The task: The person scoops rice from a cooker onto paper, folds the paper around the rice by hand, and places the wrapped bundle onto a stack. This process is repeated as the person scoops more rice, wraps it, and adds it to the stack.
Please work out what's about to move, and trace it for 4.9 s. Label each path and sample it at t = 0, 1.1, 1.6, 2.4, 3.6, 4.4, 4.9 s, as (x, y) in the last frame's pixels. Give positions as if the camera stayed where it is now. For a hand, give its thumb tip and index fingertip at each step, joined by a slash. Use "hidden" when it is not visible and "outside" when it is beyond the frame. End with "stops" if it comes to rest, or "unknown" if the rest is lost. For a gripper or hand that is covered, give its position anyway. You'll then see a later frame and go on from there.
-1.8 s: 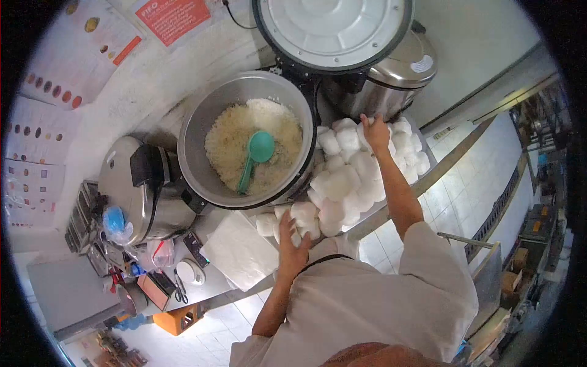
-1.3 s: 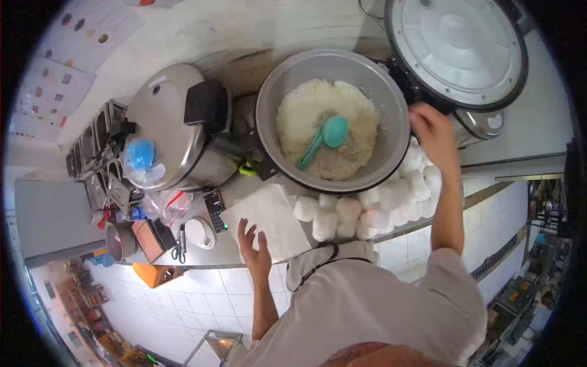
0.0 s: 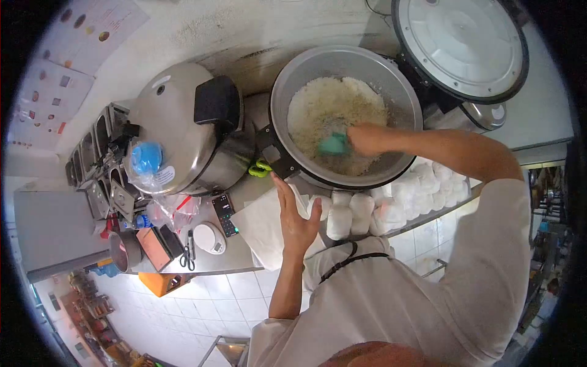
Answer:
teal plastic rice scoop: (334, 144) (337, 143) (291, 220) (314, 157) hidden hidden hidden
left hand: (317, 201)/(278, 176) (313, 205)/(278, 177) (276, 252)/(251, 242) (278, 264)/(274, 257) (277, 259)/(275, 254) (272, 257)/(270, 256) (257, 248)/(255, 249)
right hand: (359, 153)/(360, 151) (364, 136)/(374, 144) (307, 229)/(305, 235) (330, 220)/(328, 205) (298, 256)/(290, 246) (292, 250)/(293, 246) (286, 261)/(284, 257)

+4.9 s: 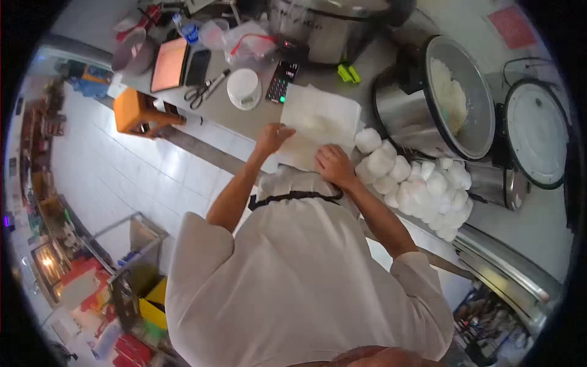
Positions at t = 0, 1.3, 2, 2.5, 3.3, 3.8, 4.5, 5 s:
teal plastic rice scoop: hidden hidden hidden (441, 118) (441, 118) (441, 118) (441, 118) (427, 123)
white paper rice wrapper: (314, 134) (313, 132) (313, 131) (312, 127) (315, 138) (378, 162) (463, 188) hidden
left hand: (292, 129)/(286, 130) (310, 113)/(314, 103) (290, 142)/(299, 133) (292, 124)/(294, 121) (304, 138)/(313, 128) (369, 154)/(369, 146) (441, 212)/(455, 185) (363, 143)/(347, 113)
right hand: (317, 159)/(318, 153) (305, 160)/(311, 137) (330, 145)/(330, 133) (332, 130)/(333, 125) (329, 130)/(325, 141) (401, 153)/(388, 155) (475, 182)/(474, 189) (434, 117)/(433, 116)

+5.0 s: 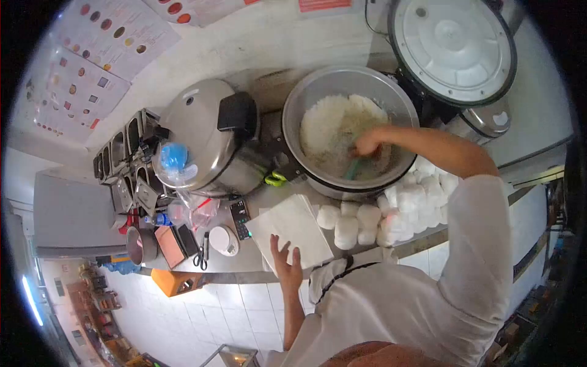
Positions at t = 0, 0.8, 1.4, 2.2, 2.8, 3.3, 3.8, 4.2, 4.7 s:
teal plastic rice scoop: (354, 165) (329, 125) (336, 129) (343, 141) (282, 235) (276, 233) (340, 181) stops
left hand: (297, 249)/(273, 236) (303, 187)/(279, 171) (309, 190)/(280, 172) (296, 224)/(280, 202) (282, 264)/(263, 246) (282, 265)/(276, 256) (287, 266)/(286, 260) (286, 266)/(283, 264) (288, 265)/(288, 260)
right hand: (352, 158)/(355, 152) (352, 136)/(349, 127) (356, 131)/(359, 136) (361, 146)/(363, 155) (295, 243)/(292, 233) (300, 249)/(288, 238) (312, 238)/(315, 236) (317, 274)/(323, 271) (309, 259)/(308, 254)

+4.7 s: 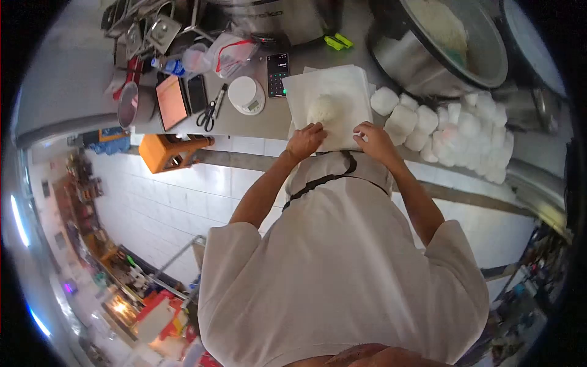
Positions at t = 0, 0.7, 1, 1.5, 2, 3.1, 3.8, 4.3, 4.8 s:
left hand: (321, 141)/(324, 134) (320, 131)/(317, 131) (307, 127)/(298, 127) (293, 111)/(298, 120) (308, 93)/(291, 84) (306, 109)/(308, 101) (321, 123)/(323, 104) (305, 123)/(307, 112) (310, 121)/(311, 114)
right hand: (356, 137)/(356, 132) (353, 133)/(354, 127) (346, 103)/(349, 101) (330, 142)/(325, 120) (326, 139)/(323, 116) (331, 140)/(324, 119) (336, 138)/(327, 119) (347, 109)/(342, 104) (343, 114)/(340, 107)

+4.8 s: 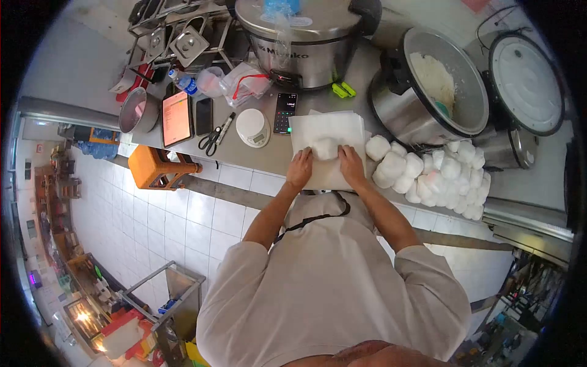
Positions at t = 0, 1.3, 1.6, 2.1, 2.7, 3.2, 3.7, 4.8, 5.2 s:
teal plastic rice scoop: (443, 110) (443, 110) (443, 110) (443, 110) (436, 105) (438, 62) (411, 86) (451, 93) (400, 130)
white paper rice wrapper: (325, 149) (462, 173) (485, 172) hidden hidden hidden hidden hidden hidden
left hand: (310, 160)/(312, 154) (463, 186)/(459, 167) (449, 188)/(455, 161) (389, 154)/(373, 131) (415, 119)/(398, 88) (409, 96)/(397, 64) (395, 92)/(391, 68) (385, 107)/(380, 89) (320, 160)/(308, 143)
right hand: (341, 156)/(339, 150) (465, 164)/(455, 168) (494, 165)/(490, 173) (503, 120)/(501, 119) (440, 90)/(436, 78) (456, 79)/(454, 63) (425, 104)/(423, 103) (473, 103)/(471, 110) (423, 145)/(420, 151)

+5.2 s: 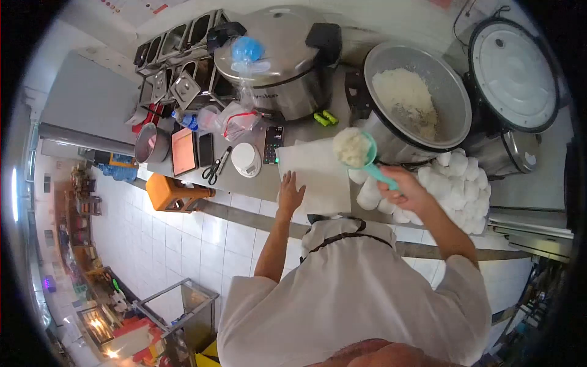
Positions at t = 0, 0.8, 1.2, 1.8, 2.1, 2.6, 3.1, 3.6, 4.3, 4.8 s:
teal plastic rice scoop: (364, 155) (382, 92) (410, 99) (314, 169) (312, 179) (426, 96) (421, 116) stops
left hand: (304, 187)/(292, 171) (360, 113)/(347, 99) (336, 133)/(332, 119) (300, 196)/(289, 169) (299, 195)/(289, 167) (304, 205)/(305, 201) (304, 207)/(303, 204) (294, 197)/(290, 193) (294, 184)/(287, 184) (297, 181)/(299, 165)
right hand: (384, 168)/(381, 174) (396, 103)/(398, 107) (431, 110)/(427, 118) (327, 183)/(325, 167) (329, 193)/(321, 178) (438, 106)/(441, 90) (326, 205)/(325, 198) (326, 179)/(327, 174) (309, 204)/(308, 184) (312, 206)/(310, 186)

